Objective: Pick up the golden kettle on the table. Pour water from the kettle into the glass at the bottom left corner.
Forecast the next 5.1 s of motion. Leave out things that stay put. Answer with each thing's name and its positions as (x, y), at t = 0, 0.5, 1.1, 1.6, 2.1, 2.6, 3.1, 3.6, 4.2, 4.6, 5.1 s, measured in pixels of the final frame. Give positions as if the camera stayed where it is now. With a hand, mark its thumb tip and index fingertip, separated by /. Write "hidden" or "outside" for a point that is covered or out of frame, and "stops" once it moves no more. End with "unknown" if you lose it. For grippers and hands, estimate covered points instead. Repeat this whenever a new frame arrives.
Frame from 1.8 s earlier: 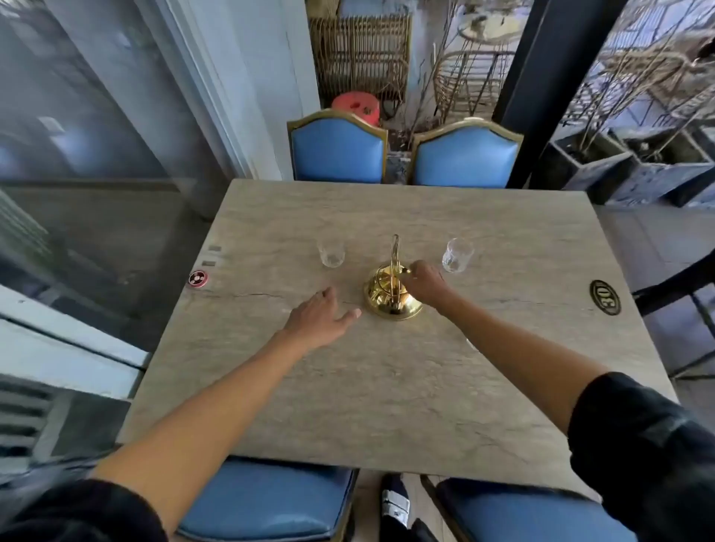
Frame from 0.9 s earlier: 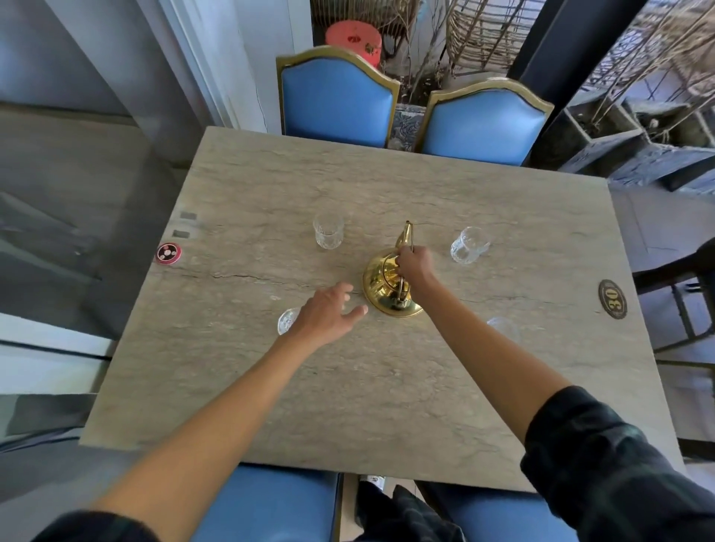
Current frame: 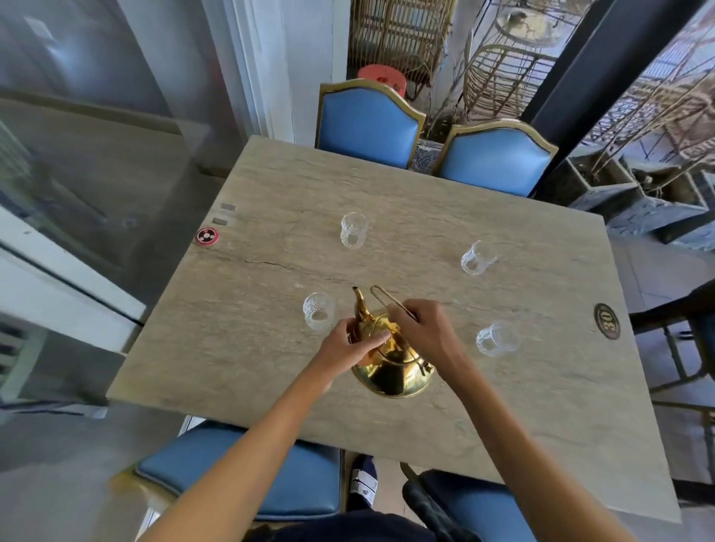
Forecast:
golden kettle: (392, 355) (365, 364) (363, 366) (369, 368) (374, 368) (377, 367) (381, 369) (379, 369) (347, 373) (357, 373) (446, 389)
left hand: (390, 332)/(366, 324) (357, 338)/(354, 342) (352, 336)/(355, 347) (356, 339)/(359, 352) (359, 338)/(360, 354) (361, 338)/(363, 354) (364, 339)/(367, 353) (363, 342)/(364, 357) (342, 346)/(341, 346) (360, 347)/(350, 331) (455, 366)/(435, 342)
right hand: (392, 305)/(393, 330) (347, 308)/(344, 313) (338, 308)/(343, 320) (341, 310)/(345, 324) (345, 308)/(348, 322) (345, 306)/(347, 317) (348, 307)/(355, 317) (347, 309)/(354, 317) (333, 321)/(334, 332) (360, 326)/(357, 336) (467, 346)/(459, 357)

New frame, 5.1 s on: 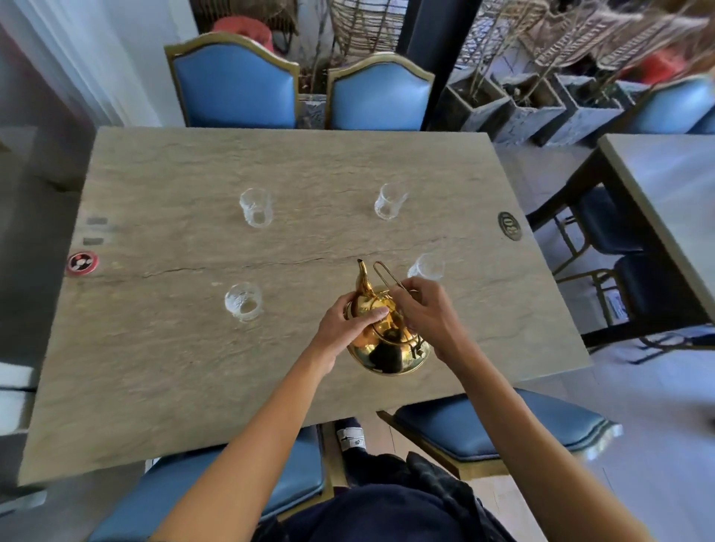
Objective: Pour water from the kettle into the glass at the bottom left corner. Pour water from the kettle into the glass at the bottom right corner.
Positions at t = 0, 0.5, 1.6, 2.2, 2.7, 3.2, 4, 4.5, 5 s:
golden kettle: (387, 334) (462, 329) (489, 319) (499, 322) (502, 321) (505, 321) (507, 322) (507, 322) (477, 316)
left hand: (388, 310)/(367, 294) (462, 307)/(437, 301) (476, 289)/(469, 312) (487, 291)/(480, 315) (491, 288)/(479, 314) (493, 287)/(484, 313) (494, 288)/(483, 313) (493, 288)/(483, 313) (473, 292)/(457, 295)
right hand: (392, 288)/(388, 300) (469, 282)/(463, 295) (478, 263)/(479, 276) (487, 264)/(488, 277) (492, 261)/(492, 274) (494, 260)/(494, 274) (495, 262)/(498, 276) (494, 262)/(497, 276) (480, 269)/(476, 284)

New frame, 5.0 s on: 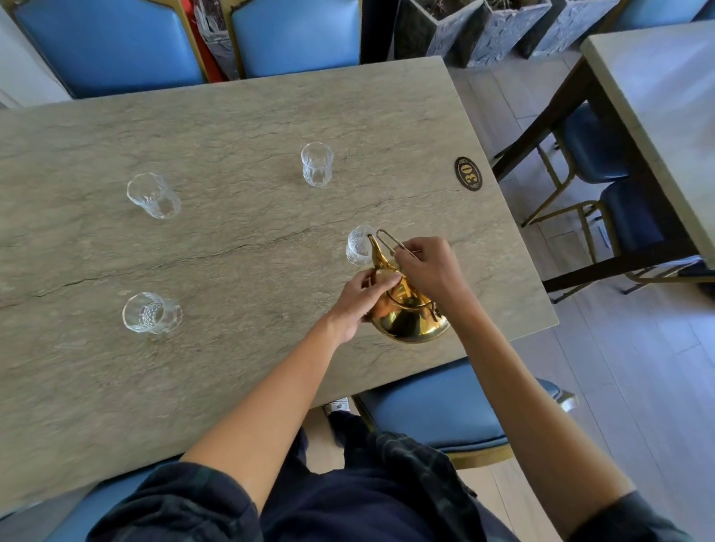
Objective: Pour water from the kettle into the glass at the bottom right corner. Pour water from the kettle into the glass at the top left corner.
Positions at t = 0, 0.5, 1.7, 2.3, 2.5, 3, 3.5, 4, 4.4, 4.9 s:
golden kettle: (407, 305) (348, 300) (145, 230) (177, 223) (182, 221) (186, 218) (183, 218) (181, 212) stops
left hand: (402, 276)/(392, 277) (340, 267)/(327, 259) (134, 200)/(145, 201) (158, 198)/(175, 211) (158, 195)/(178, 209) (158, 193)/(182, 212) (159, 193)/(179, 210) (153, 186)/(174, 206) (150, 185)/(168, 205) (149, 183)/(168, 203)
right hand: (400, 253)/(400, 269) (335, 241)/(337, 258) (87, 165)/(83, 180) (124, 165)/(129, 184) (124, 167)/(134, 185) (122, 164)/(132, 181) (114, 162)/(118, 179) (108, 152)/(120, 171) (103, 150)/(117, 169) (104, 150)/(114, 168)

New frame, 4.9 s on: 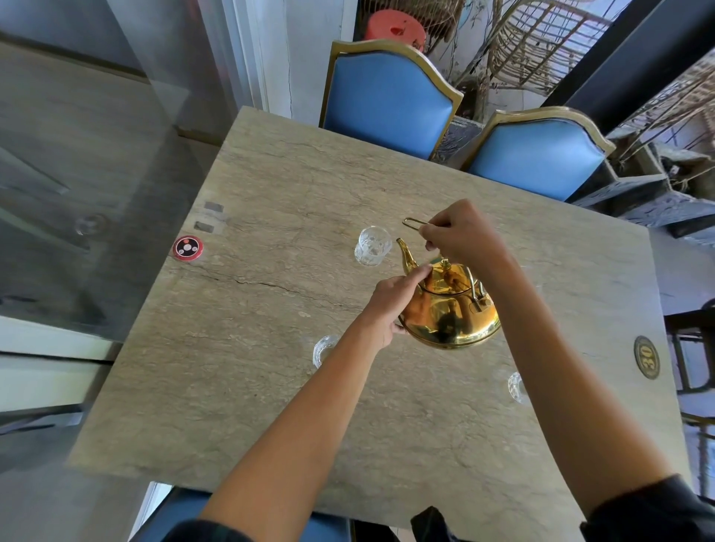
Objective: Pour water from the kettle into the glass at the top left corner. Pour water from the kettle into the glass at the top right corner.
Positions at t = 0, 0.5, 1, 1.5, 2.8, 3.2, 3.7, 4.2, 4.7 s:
golden kettle: (448, 304) (449, 304) (448, 304) (421, 309) (591, 371) (660, 361) (633, 348) (628, 347) (625, 346)
left hand: (430, 266)/(425, 283) (432, 266)/(425, 284) (431, 267)/(424, 285) (409, 277)/(404, 290) (608, 335)/(557, 317) (674, 329)/(600, 324) (620, 322)/(588, 333) (610, 319)/(583, 334) (608, 317)/(584, 335)
right hand: (425, 231)/(422, 248) (423, 230)/(423, 248) (422, 232)/(421, 249) (408, 247)/(409, 266) (640, 312)/(626, 319) (681, 293)/(668, 300) (626, 286)/(620, 292) (612, 280)/(611, 287) (606, 279)/(609, 288)

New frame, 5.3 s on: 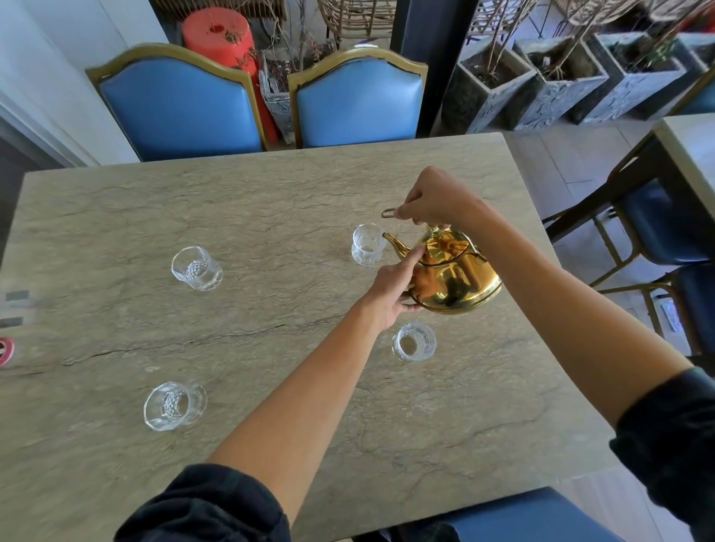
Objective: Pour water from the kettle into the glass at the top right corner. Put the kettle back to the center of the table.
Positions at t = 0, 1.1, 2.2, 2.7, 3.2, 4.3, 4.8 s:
golden kettle: (451, 270) (458, 268) (455, 268) (450, 275) (439, 270) (272, 412) (272, 377)
left hand: (427, 248)/(426, 273) (433, 244)/(432, 270) (431, 244)/(431, 270) (431, 255)/(426, 273) (424, 235)/(412, 248) (264, 398)/(253, 386) (271, 369)/(261, 357)
right hand: (397, 211)/(409, 220) (401, 209)/(413, 216) (399, 210)/(412, 216) (412, 220)/(418, 225) (426, 197)/(425, 208) (260, 370)/(260, 377) (269, 351)/(271, 352)

